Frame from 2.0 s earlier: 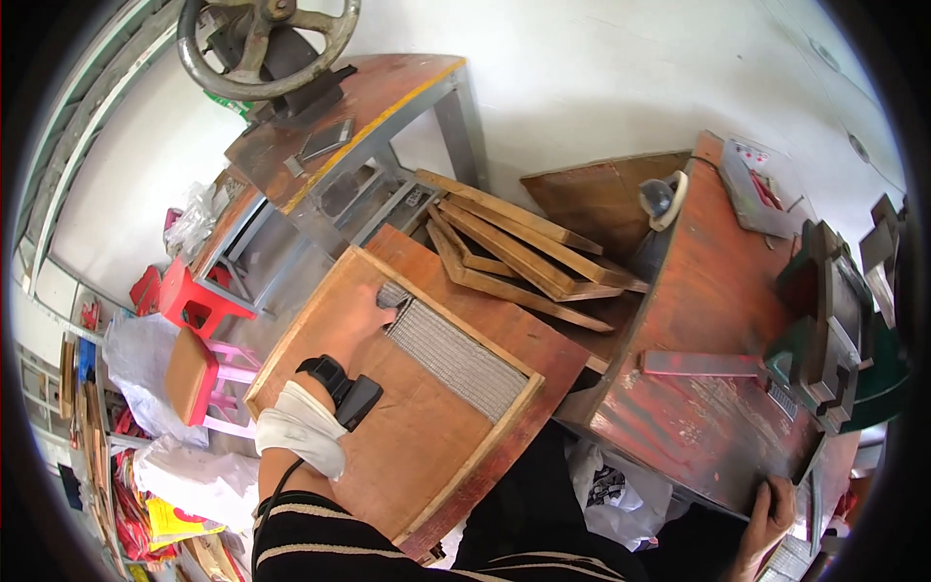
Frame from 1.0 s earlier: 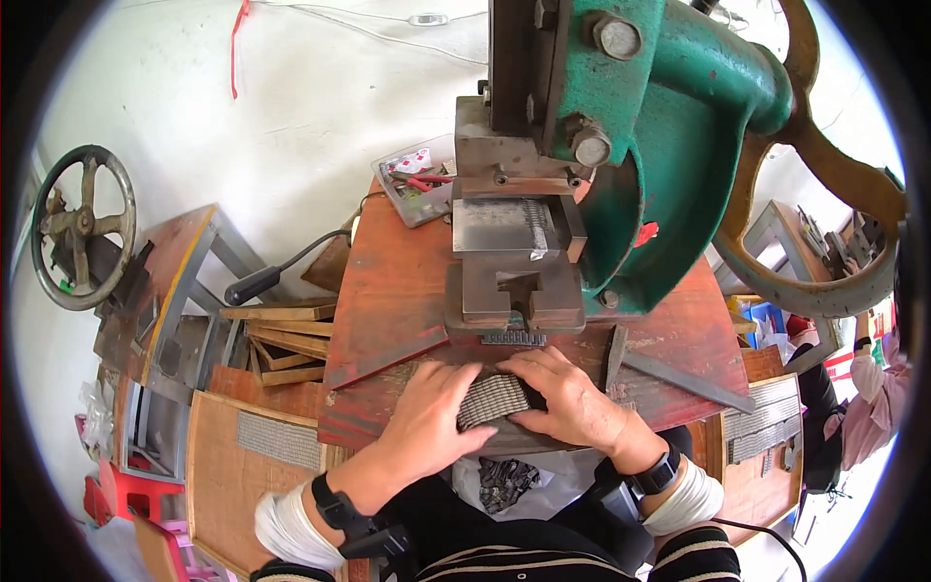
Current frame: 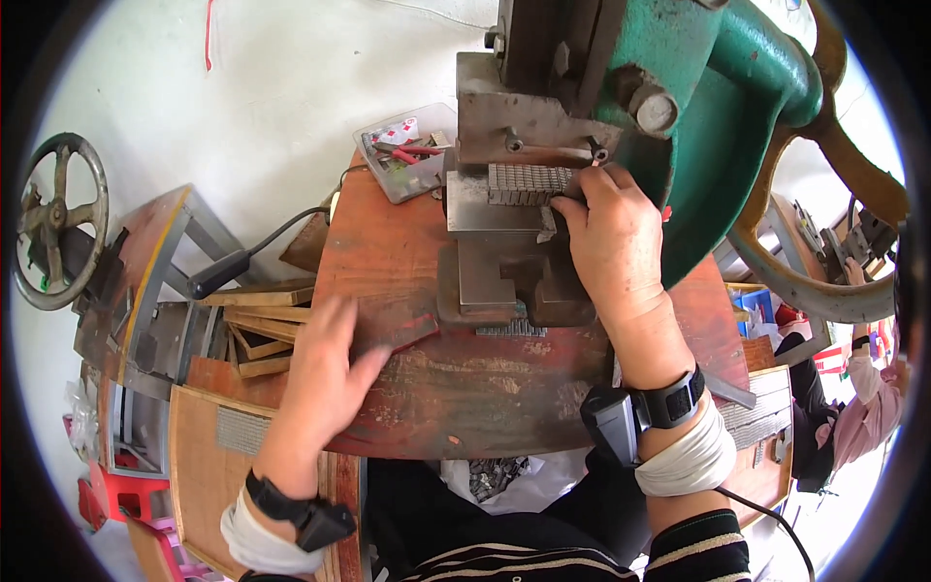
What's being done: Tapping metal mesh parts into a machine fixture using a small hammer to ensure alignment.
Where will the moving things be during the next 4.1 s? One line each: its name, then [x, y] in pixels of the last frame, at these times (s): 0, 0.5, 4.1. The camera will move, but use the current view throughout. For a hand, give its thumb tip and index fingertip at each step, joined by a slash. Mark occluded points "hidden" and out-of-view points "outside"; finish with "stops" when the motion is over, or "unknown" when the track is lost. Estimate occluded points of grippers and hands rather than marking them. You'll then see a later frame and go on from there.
stack of metal mesh parts: [531, 185] [529, 178] [510, 173]
flat red metal bar: [396, 339] [511, 217] [369, 365]
large yellow-spoked press handwheel: [829, 160] [829, 160] [780, 211]
left hand: [386, 340]/[361, 290] [496, 231]/[447, 203] [369, 365]/[327, 338]
right hand: [559, 203]/[578, 187] [583, 191]/[585, 187] [707, 370]/[711, 347]

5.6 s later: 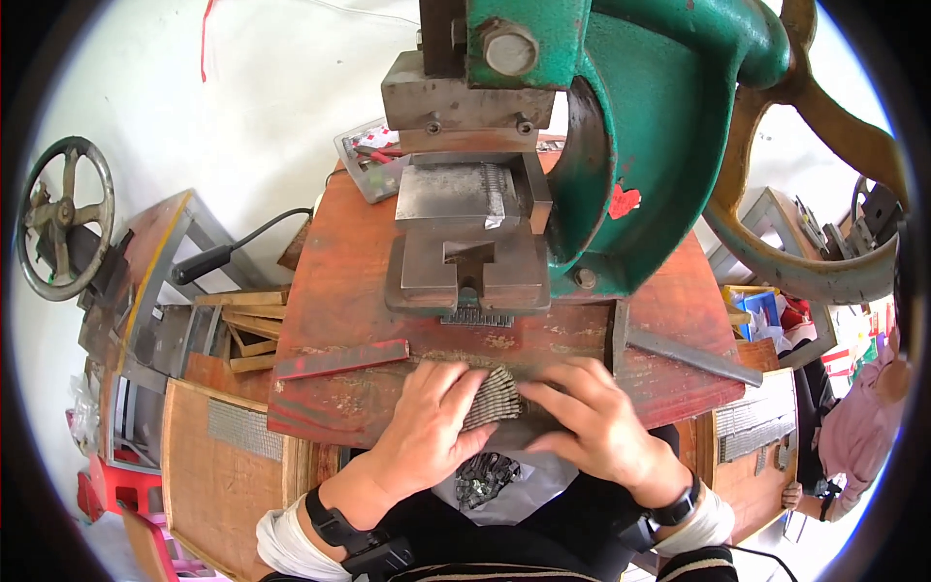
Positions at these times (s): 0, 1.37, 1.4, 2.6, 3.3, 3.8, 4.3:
right hand: [533, 447]/[524, 387] [514, 424]/[504, 347] [514, 424]/[504, 347] [498, 435]/[476, 394] [485, 436]/[501, 369] [511, 418]/[496, 370] [512, 415]/[502, 369]

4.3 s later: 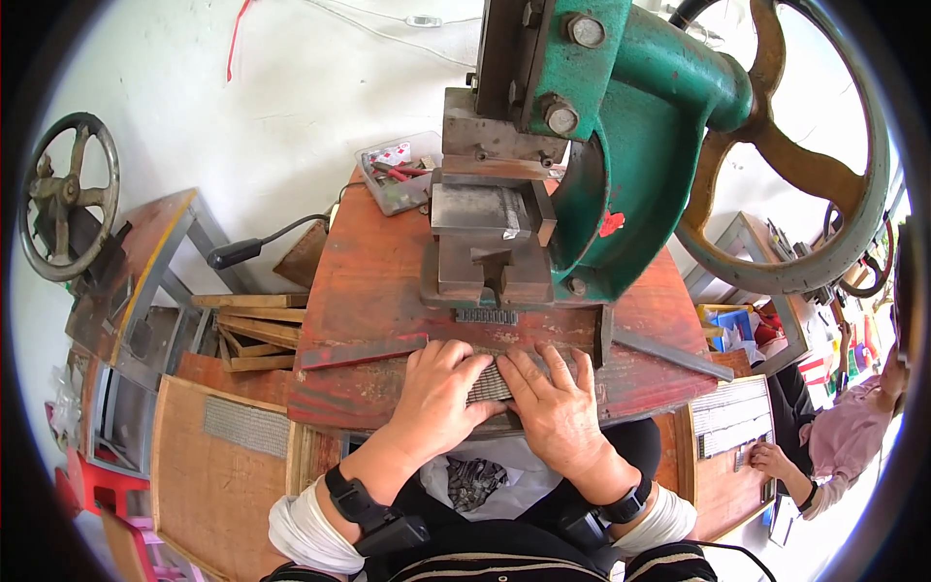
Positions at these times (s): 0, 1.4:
small metal hammer: [655, 349] [589, 359]
right hand: [513, 404]/[506, 361] [573, 372]/[570, 343]

